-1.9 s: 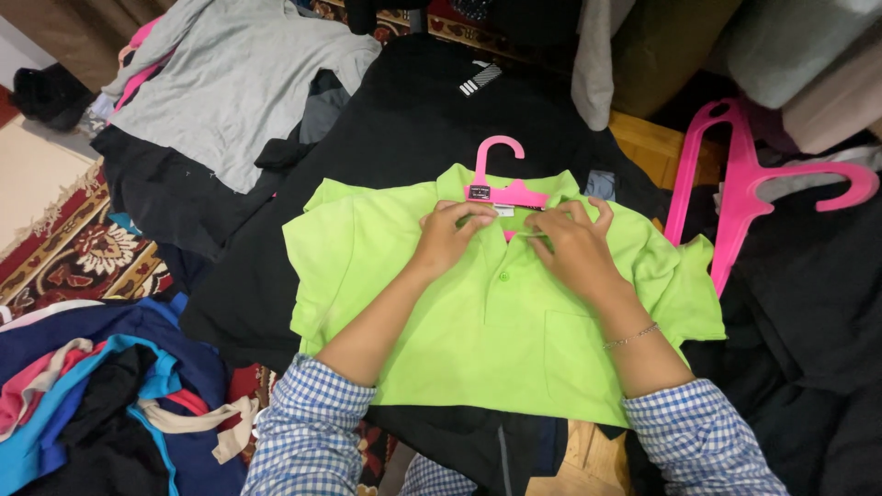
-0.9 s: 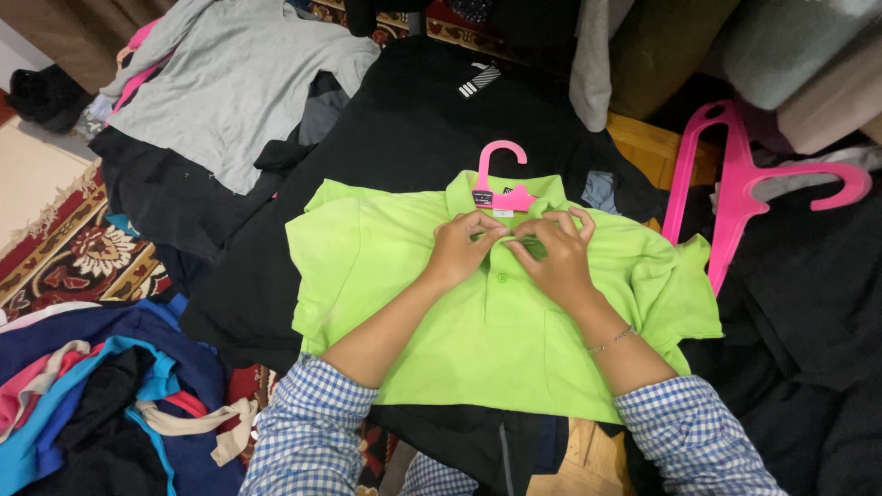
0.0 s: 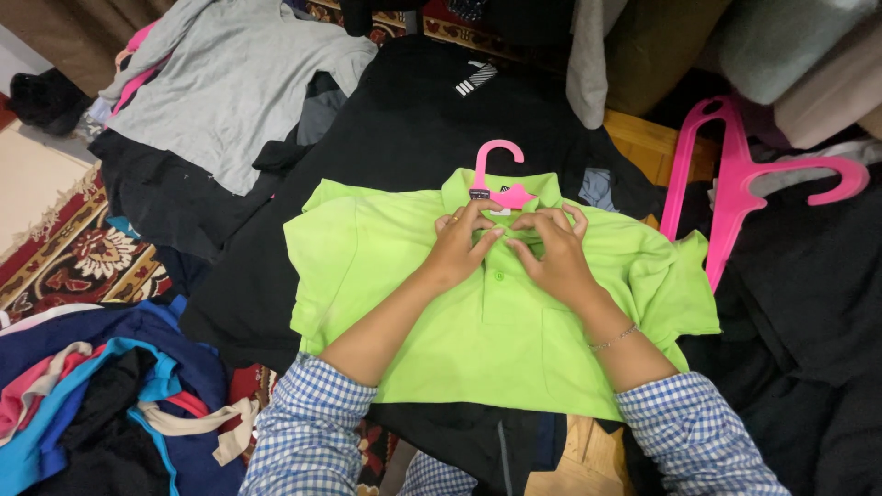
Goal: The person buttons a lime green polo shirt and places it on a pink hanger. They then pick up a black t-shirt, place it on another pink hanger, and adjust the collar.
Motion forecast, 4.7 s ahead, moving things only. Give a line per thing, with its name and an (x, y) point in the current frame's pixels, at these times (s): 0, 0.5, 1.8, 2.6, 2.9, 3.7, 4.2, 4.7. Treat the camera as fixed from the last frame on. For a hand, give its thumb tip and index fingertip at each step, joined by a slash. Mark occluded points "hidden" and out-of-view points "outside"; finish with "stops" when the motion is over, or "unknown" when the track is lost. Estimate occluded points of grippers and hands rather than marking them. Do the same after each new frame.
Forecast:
left hand: (502, 235)/(502, 210) (500, 251)/(505, 201) (498, 253)/(503, 207) (496, 250)/(505, 199) (501, 241)/(509, 200) (462, 231)/(507, 212) (506, 243)/(508, 204) (499, 240)/(499, 193)
right hand: (507, 241)/(515, 228) (507, 247)/(511, 234) (506, 243)/(505, 237) (512, 245)/(509, 241) (525, 233)/(518, 228) (532, 229)/(519, 213) (511, 238)/(509, 236) (509, 240)/(508, 231)

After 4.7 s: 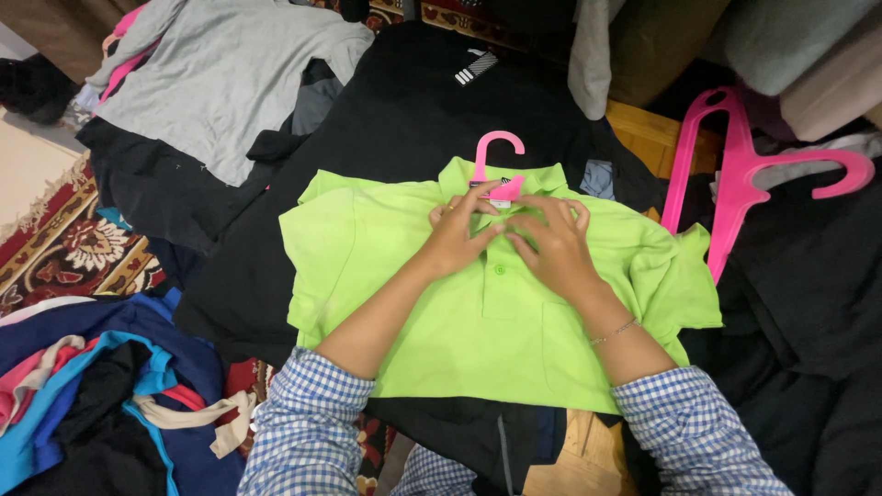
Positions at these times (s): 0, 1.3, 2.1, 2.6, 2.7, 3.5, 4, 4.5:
pink hanger with dark label: (498, 187) (495, 159) (500, 171) stops
left hand: (498, 232)/(499, 184) (417, 173)/(412, 148) (476, 228)/(499, 188) (487, 234)/(497, 217) (487, 234)/(497, 216) (484, 232)/(503, 220) (485, 234)/(496, 217) (486, 239)/(491, 219)
right hand: (508, 233)/(508, 223) (500, 166)/(509, 158) (518, 219)/(505, 199) (516, 218)/(513, 213) (515, 215)/(513, 209) (512, 219)/(507, 209) (524, 230)/(507, 211) (510, 266)/(501, 261)

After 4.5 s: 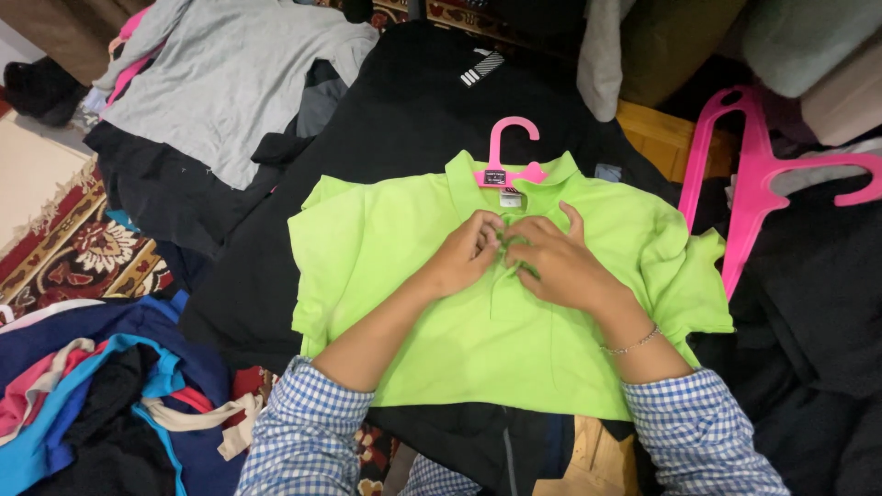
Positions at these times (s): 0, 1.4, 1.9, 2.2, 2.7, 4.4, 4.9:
lime green polo shirt: (507, 292) (506, 290) (505, 291) (492, 289) (497, 288) outside outside
pink hanger with dark label: (509, 175) (509, 175) (509, 175) (509, 175) (513, 177) outside outside
left hand: (495, 247)/(501, 225) (500, 270)/(509, 219) (508, 260)/(511, 205) (456, 203)/(458, 176) (453, 236)/(443, 170) (744, 269)/(798, 178) outside
right hand: (520, 274)/(510, 269) (511, 264)/(513, 261) (532, 248)/(540, 212) (594, 241)/(609, 190) (593, 245)/(612, 188) outside unknown

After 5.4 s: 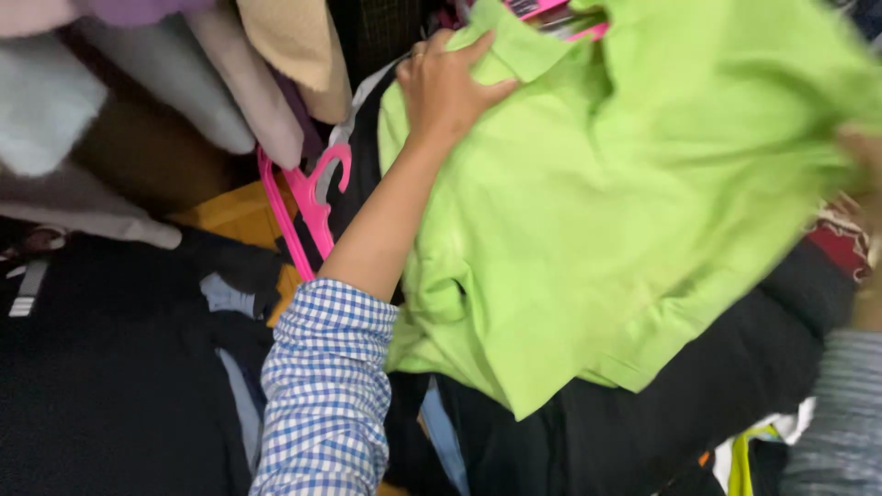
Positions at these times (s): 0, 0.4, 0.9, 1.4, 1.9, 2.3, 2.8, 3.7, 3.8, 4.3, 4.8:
lime green polo shirt: (606, 193) (564, 210) (557, 202) (567, 207) (570, 216) (575, 223) (605, 232) (663, 343) (640, 282) (613, 312) (384, 250)
pink hanger with dark label: (544, 8) (491, 24) (491, 24) hidden hidden hidden hidden hidden hidden hidden hidden
left hand: (510, 84)/(486, 33) (459, 101)/(455, 66) (480, 101)/(461, 64) (502, 339)/(463, 322) (489, 326)/(477, 325) (495, 350)/(474, 320) (467, 308)/(481, 304) (572, 481)/(577, 442) outside/(564, 468) (503, 432)/(503, 449) (321, 394)/(340, 387)

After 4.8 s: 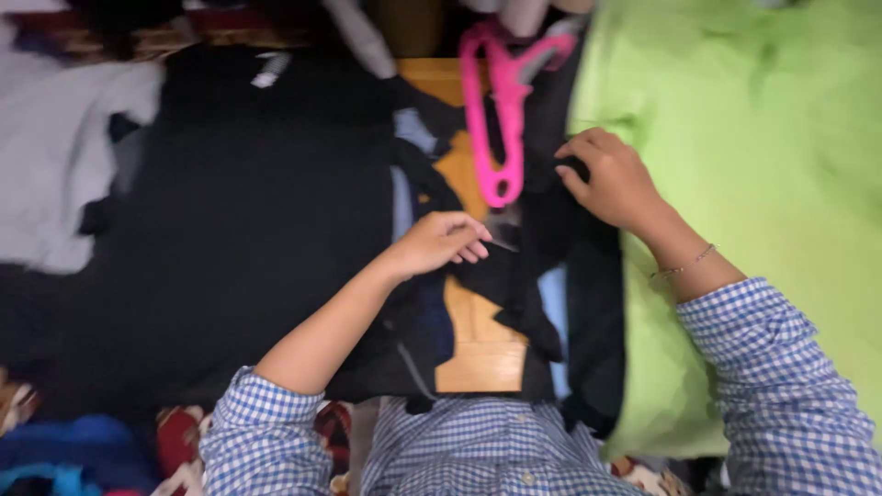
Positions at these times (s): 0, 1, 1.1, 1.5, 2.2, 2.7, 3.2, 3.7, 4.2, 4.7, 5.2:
black t-shirt: (255, 220) (283, 235) (281, 231) (289, 234) (292, 232) (284, 231) (287, 229) (338, 148) (370, 118) (355, 206) (376, 255)
left hand: (476, 232)/(488, 237) (149, 194)/(148, 183) (138, 195)/(134, 186) (128, 194)/(134, 213) (88, 186)/(103, 199) (92, 198)/(104, 218) (95, 189)/(99, 201) (123, 77)/(137, 72) (130, 118)/(140, 136) (195, 276)/(182, 285) (222, 340)/(213, 324)
right hand: (562, 173)/(559, 158) (393, 172)/(406, 168) (389, 172)/(408, 170) (387, 168)/(399, 171) (410, 151)/(416, 146) (395, 153)/(407, 148) (424, 157)/(424, 147) (500, 41)/(499, 29) (561, 73)/(564, 67) (557, 240)/(561, 236) (547, 299)/(549, 288)

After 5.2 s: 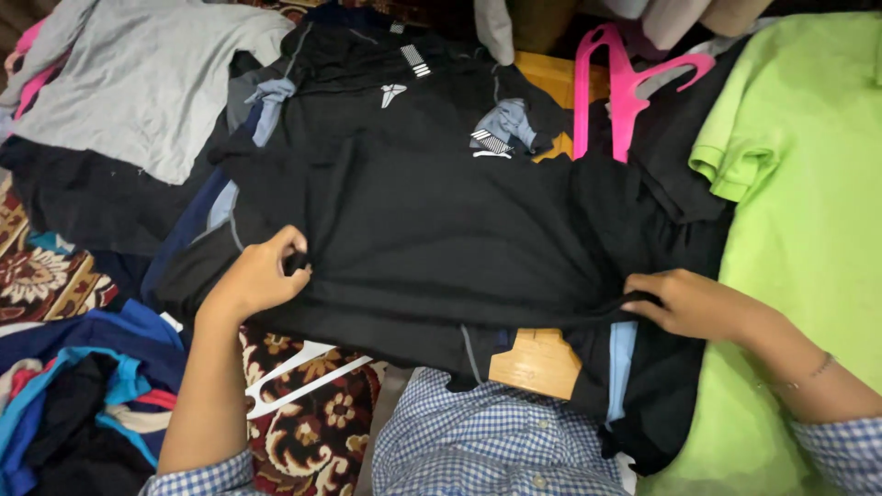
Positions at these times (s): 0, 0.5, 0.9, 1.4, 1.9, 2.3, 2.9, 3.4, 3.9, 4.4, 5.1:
black t-shirt: (462, 227) (477, 242) (450, 229) (451, 220) (469, 253) (469, 253) (469, 253) (469, 253) (474, 249) (469, 247) (468, 242)
pink hanger with silver label: (622, 96) (622, 96) (622, 96) (622, 96) (605, 65) (569, 52) (477, 111) (504, 125) (580, 85) (574, 89) (535, 98)
left hand: (307, 269)/(303, 253) (525, 153)/(528, 148) (620, 153)/(611, 154) (624, 158)/(605, 158) (603, 82)/(589, 91) (500, 94)/(496, 104) (388, 140)/(378, 169) (412, 129)/(431, 147) (425, 128)/(405, 120) (394, 133)/(411, 126) (400, 125)/(411, 102)
right hand: (625, 311)/(626, 301) (636, 136)/(631, 129) (652, 146)/(640, 139) (636, 148)/(635, 139) (637, 145)/(638, 138) (629, 146)/(628, 134) (541, 166)/(546, 74) (570, 185)/(563, 106) (619, 157)/(628, 77) (613, 161)/(624, 80) (575, 167)/(581, 100)

